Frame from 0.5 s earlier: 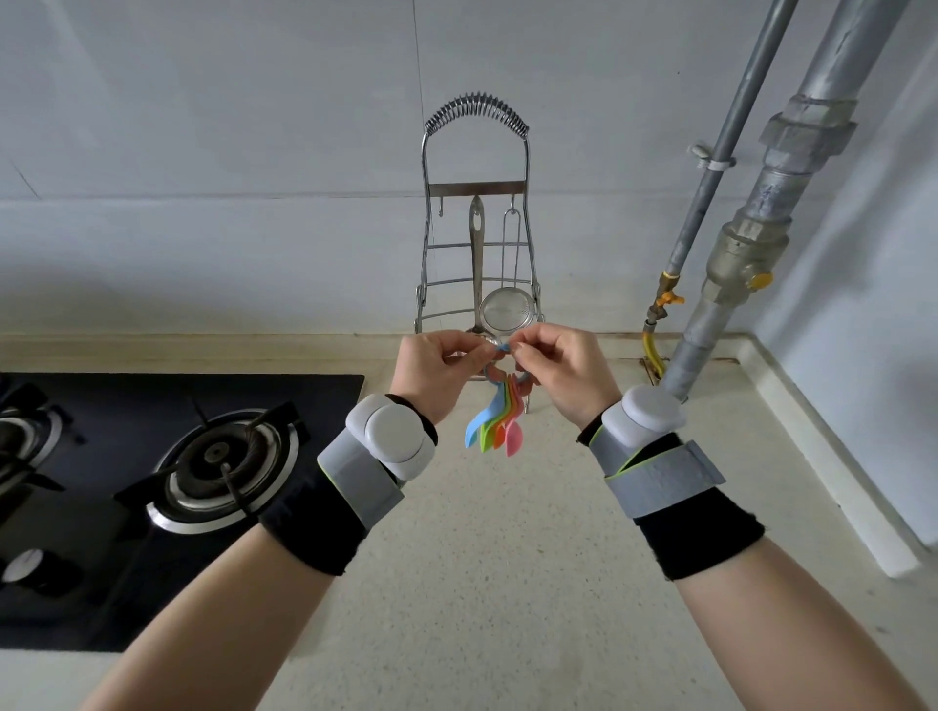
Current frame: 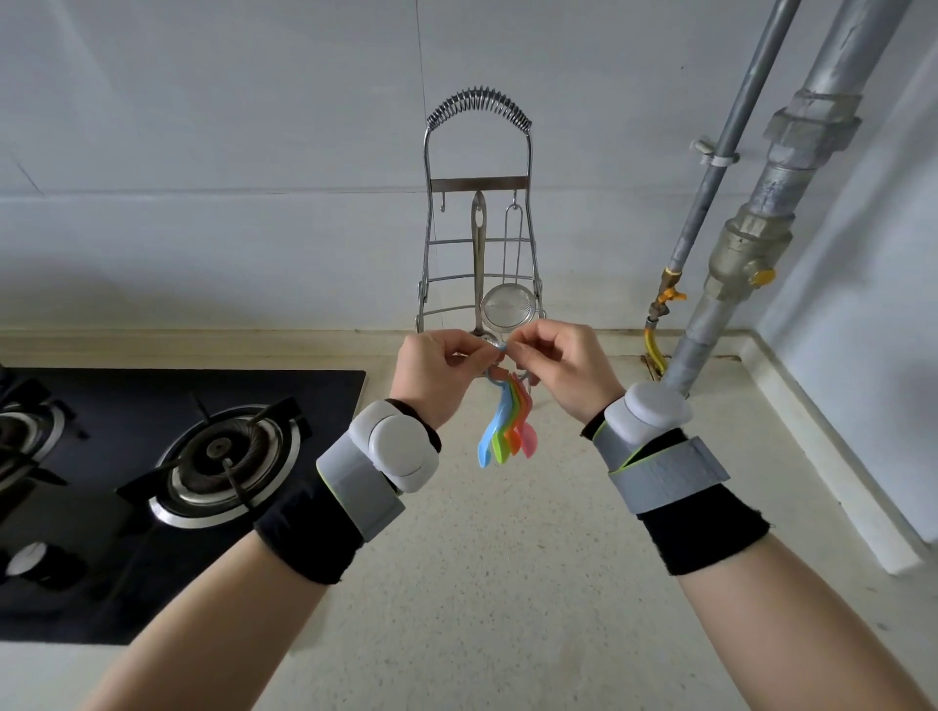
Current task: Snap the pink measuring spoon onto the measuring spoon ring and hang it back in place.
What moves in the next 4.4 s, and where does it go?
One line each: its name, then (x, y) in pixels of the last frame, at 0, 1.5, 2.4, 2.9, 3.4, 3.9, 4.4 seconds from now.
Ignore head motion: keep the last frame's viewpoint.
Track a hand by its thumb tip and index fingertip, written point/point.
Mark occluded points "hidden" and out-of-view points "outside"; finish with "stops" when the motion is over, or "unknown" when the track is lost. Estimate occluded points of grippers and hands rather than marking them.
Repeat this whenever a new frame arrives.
colorful measuring spoon set on a ring: (507, 413) (496, 419) (502, 408) (498, 404) (499, 400) (503, 400) (494, 377)
left hand: (494, 347)/(500, 353) (490, 350)/(497, 359) (496, 341)/(504, 348) (486, 337)/(493, 341) (496, 335)/(501, 338) (494, 338)/(499, 343) (478, 315)/(488, 321)
right hand: (507, 346)/(503, 349) (500, 361)/(500, 349) (505, 350)/(508, 341) (513, 348)/(507, 333) (510, 342)/(509, 328) (507, 338)/(498, 329) (511, 333)/(512, 323)

